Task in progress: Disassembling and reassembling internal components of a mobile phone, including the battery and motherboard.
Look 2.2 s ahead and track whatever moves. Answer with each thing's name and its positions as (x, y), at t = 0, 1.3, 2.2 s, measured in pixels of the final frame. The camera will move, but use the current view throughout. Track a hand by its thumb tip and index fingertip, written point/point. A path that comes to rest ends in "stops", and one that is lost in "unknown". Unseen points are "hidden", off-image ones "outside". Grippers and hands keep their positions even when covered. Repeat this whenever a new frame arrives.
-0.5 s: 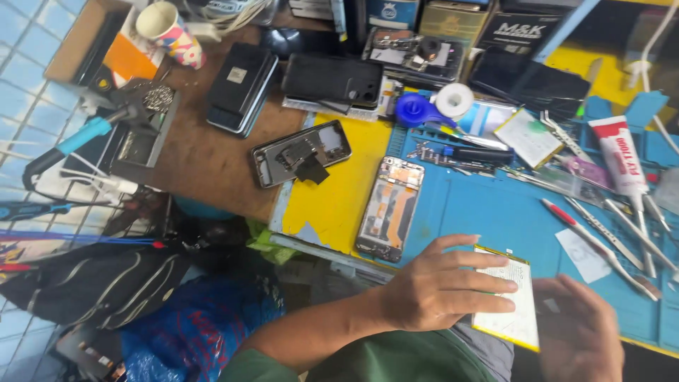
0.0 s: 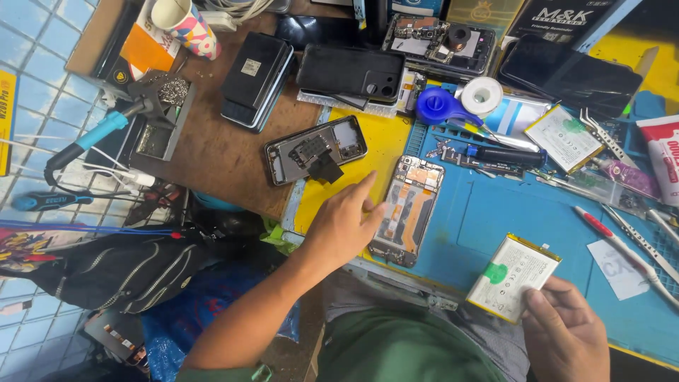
white phone battery with yellow edges and green sticker: (513, 278) (477, 257) (491, 248)
opened phone body with exposed motherboard: (406, 211) (483, 235) (502, 225)
left hand: (385, 207)/(372, 171) (453, 244)/(458, 234) (468, 235)/(476, 228)
right hand: (534, 295)/(533, 278) (499, 269)/(498, 249) (511, 264)/(521, 256)

